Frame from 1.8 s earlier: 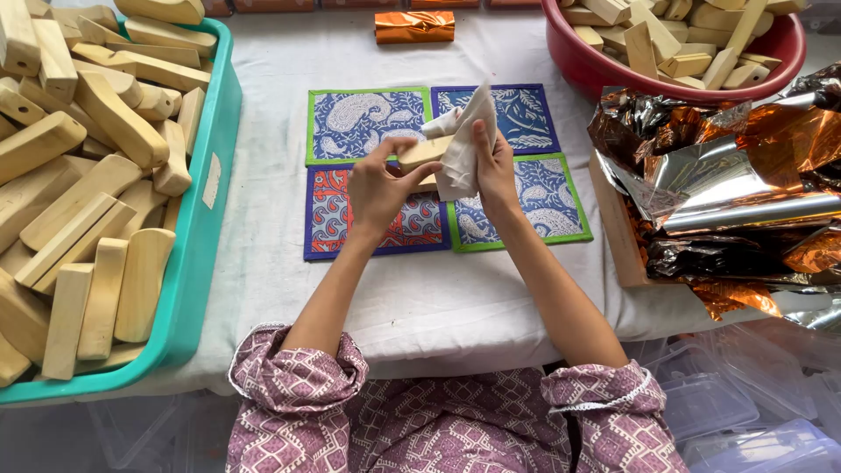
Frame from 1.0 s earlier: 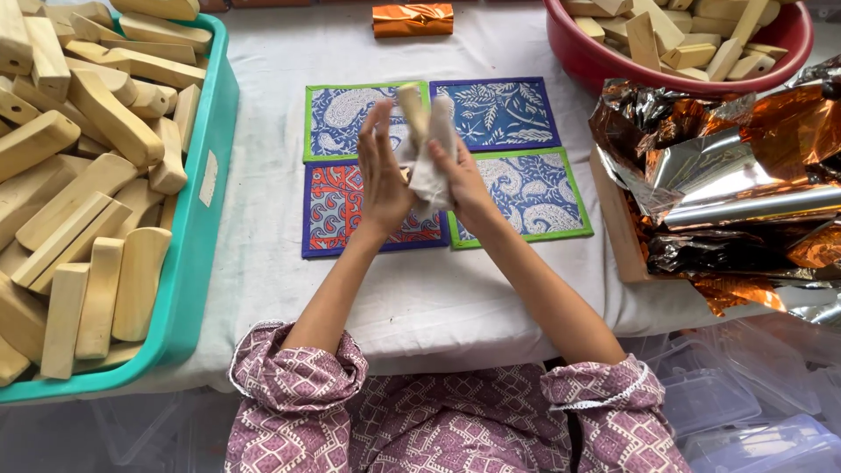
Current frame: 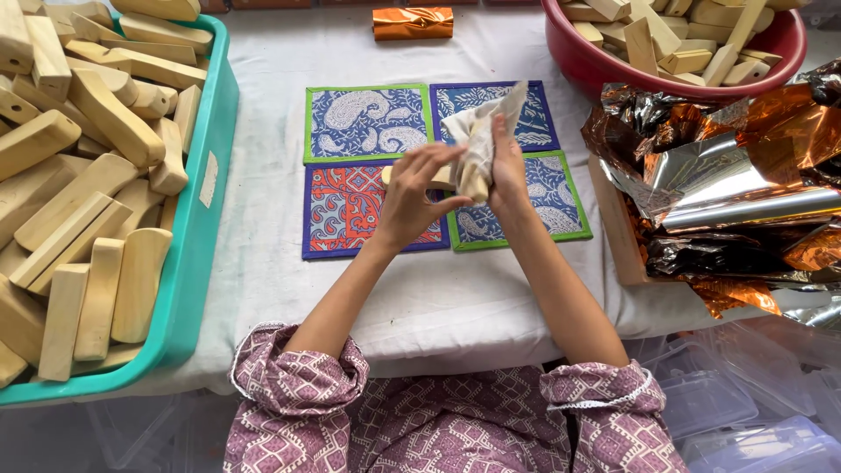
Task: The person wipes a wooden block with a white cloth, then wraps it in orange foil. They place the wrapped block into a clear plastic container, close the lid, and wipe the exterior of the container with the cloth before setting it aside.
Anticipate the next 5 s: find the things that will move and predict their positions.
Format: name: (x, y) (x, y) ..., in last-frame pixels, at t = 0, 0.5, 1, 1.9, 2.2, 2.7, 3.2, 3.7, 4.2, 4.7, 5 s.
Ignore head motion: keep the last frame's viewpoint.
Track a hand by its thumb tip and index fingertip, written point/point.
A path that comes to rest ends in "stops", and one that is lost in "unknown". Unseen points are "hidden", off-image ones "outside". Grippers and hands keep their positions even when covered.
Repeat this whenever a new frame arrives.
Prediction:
white cloth: (481, 129) (450, 149) (490, 126) (457, 138) (479, 124) (474, 137) (431, 162) (494, 129) (446, 149) (502, 120) (461, 135)
pale wooden block: (476, 168) (416, 135) (485, 186) (436, 143) (437, 164) stops
pale wooden block: (413, 176) (413, 176) (413, 176) (425, 178) (404, 134) (445, 139) (435, 129) (467, 149) (430, 124) (475, 149) (467, 154)
left hand: (473, 205)/(463, 147) (436, 167)/(391, 104) (473, 213)/(479, 177) (427, 194)/(419, 166) (419, 145)/(401, 128) (427, 153)/(431, 125) (457, 178)/(396, 109) (440, 170)/(442, 137) (448, 176)/(407, 110) (445, 172)/(443, 137) (464, 196)/(437, 125)
right hand: (502, 117)/(480, 120) (452, 136)/(441, 145) (510, 115)/(486, 122) (460, 142)/(458, 131) (503, 112)/(481, 112) (486, 117)/(469, 119) (451, 135)/(438, 129) (505, 117)/(496, 116) (457, 135)/(442, 134) (515, 112)/(504, 110) (482, 123)/(478, 119)

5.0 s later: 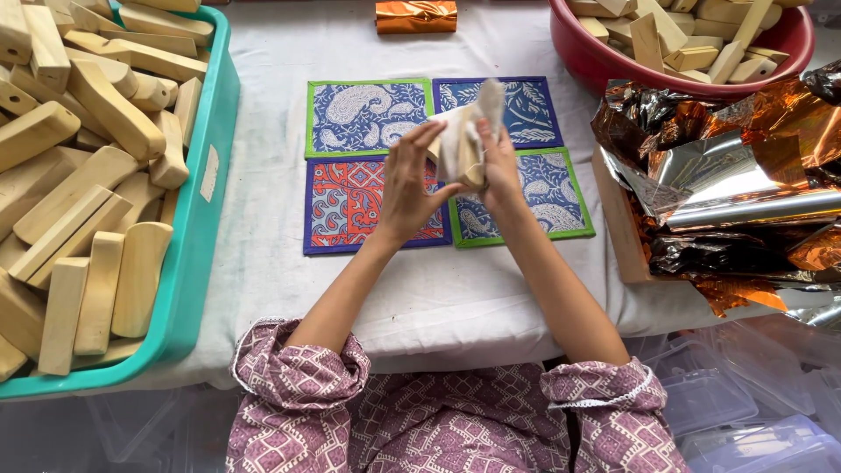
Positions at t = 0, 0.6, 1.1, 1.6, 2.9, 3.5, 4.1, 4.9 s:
white cloth: (463, 131) (460, 155) (498, 109) (438, 149) (367, 126) (268, 152) stops
pale wooden block: (445, 162) (445, 162) (445, 162) (445, 162) (445, 162) (426, 143) (443, 139) (484, 144)
pale wooden block: (469, 151) (432, 143) (470, 144) (421, 119) (419, 154) (409, 161) (386, 132) (439, 157)
left hand: (465, 193)/(440, 122) (429, 161)/(420, 118) (454, 177)/(454, 151) (443, 175)/(400, 105) (336, 115)/(321, 112) (405, 168)/(390, 134) (407, 147)/(373, 107) (448, 174)/(428, 126)
right hand: (484, 120)/(479, 116) (462, 131)/(449, 135) (515, 109)/(500, 103) (441, 140)/(430, 133) (472, 135)/(431, 123) (445, 151)/(440, 138) (449, 151)/(454, 131) (469, 127)/(470, 127)

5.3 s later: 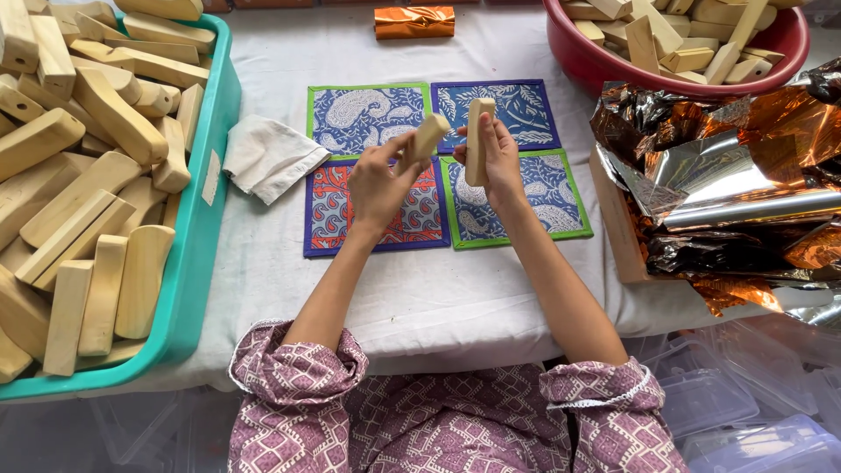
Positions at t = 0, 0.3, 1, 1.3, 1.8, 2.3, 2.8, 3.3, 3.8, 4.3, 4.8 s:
pale wooden block: (478, 142) (457, 135) (444, 153) (447, 157) (454, 146) (440, 172) stops
pale wooden block: (422, 143) (415, 142) (426, 145) (433, 148) (438, 141) (435, 161) stops
left hand: (429, 168)/(416, 134) (424, 157)/(408, 132) (429, 159)/(420, 134) (435, 163)/(424, 137) (441, 180)/(430, 128) (425, 189)/(424, 149) (419, 186)/(423, 152) (407, 178)/(409, 134) (406, 179)/(411, 145) stops
right hand: (487, 117)/(472, 124) (464, 130)/(466, 103) (443, 151)/(442, 126) (442, 151)/(444, 129) (447, 146)/(455, 121) (449, 174)/(444, 148) (462, 176)/(449, 147) stops

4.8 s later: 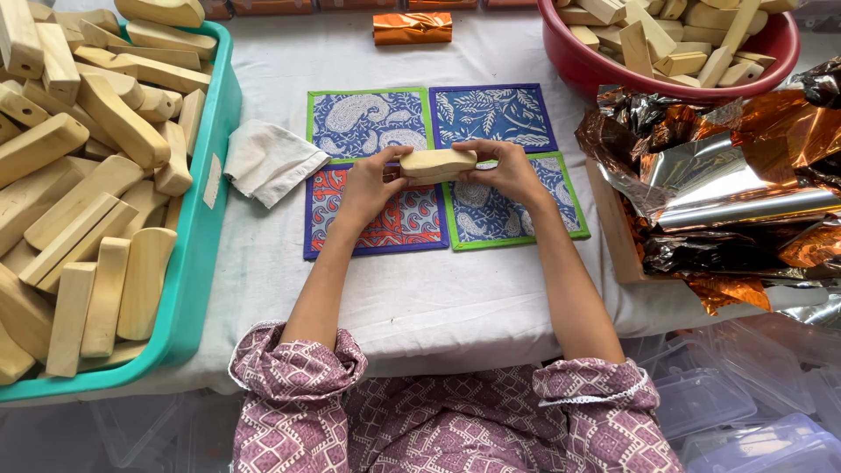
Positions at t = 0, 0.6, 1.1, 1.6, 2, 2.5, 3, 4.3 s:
orange and silver foil sheet: (737, 185) (737, 185) (725, 185) (721, 182) (718, 190) (718, 188) (736, 167) (733, 192)
left hand: (407, 183)/(410, 149) (423, 164)/(408, 133) (424, 168)/(412, 141) (425, 169)/(412, 140) (426, 170)/(413, 140) (425, 171)/(416, 148) (425, 173)/(416, 151) (418, 174)/(416, 155)
right hand: (460, 182)/(453, 149) (664, 77)/(702, 46) (698, 232)/(702, 212) (706, 193)/(709, 187) (709, 193)/(701, 180) (682, 226)/(702, 198) (749, 165)/(740, 151) (740, 215)/(744, 205)

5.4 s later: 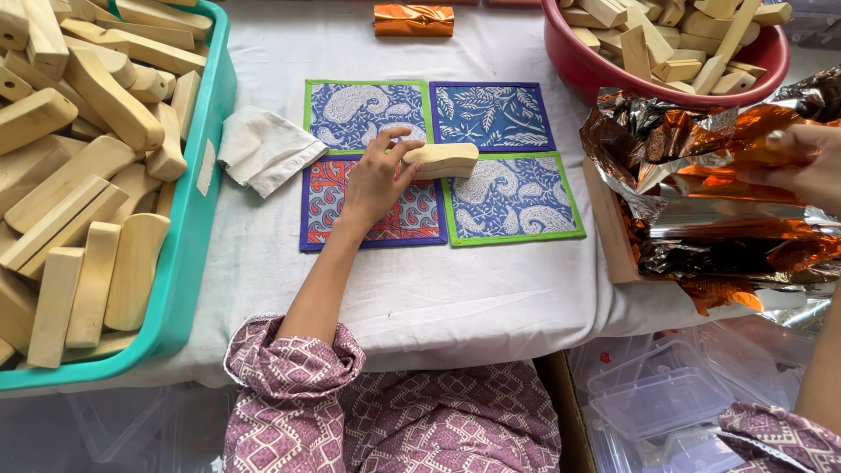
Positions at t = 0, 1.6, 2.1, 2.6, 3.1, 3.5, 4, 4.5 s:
pale wooden block: (440, 169) (440, 169) (440, 169) (437, 169) (435, 169) (474, 141) (484, 134) (459, 140)
pale wooden block: (440, 154) (440, 154) (438, 154) (436, 155) (435, 155) (478, 131) (491, 121) (467, 127)
orange and silver foil sheet: (742, 160) (725, 54) (467, 131) (443, 148) (300, 109) (397, 160) (372, 141) (432, 160)
left hand: (421, 166)/(417, 146) (427, 159)/(417, 131) (442, 181)/(416, 124) (383, 133)/(385, 131) (321, 106)/(306, 104) (457, 201)/(437, 182) (418, 187)/(395, 155) (422, 185)/(423, 168)
right hand: (753, 168)/(767, 167) (746, 32)/(762, 26) (528, 77)/(526, 113) (531, 103)/(514, 132) (438, 179)/(442, 138) (482, 158)/(488, 126) (489, 145)/(505, 117) (477, 150)/(473, 124)

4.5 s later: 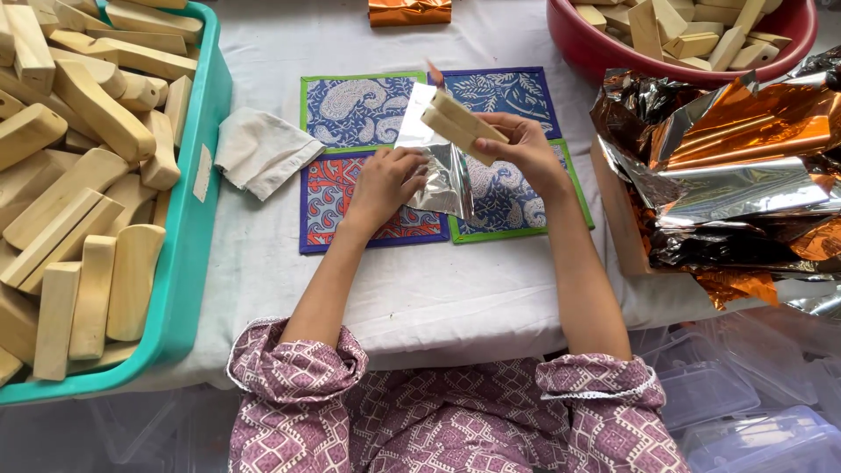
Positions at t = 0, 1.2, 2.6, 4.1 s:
pale wooden block: (459, 134) (443, 171) (442, 171) (443, 165)
pale wooden block: (468, 120) (443, 158) stops
orange and silver foil sheet: (434, 155) (435, 135) (435, 135) (436, 127)
left hand: (425, 181)/(425, 164) (423, 188)/(417, 150) (419, 194)/(410, 136) (424, 181)/(422, 159)
right hand: (479, 143)/(475, 116) (462, 190)/(458, 151) stops

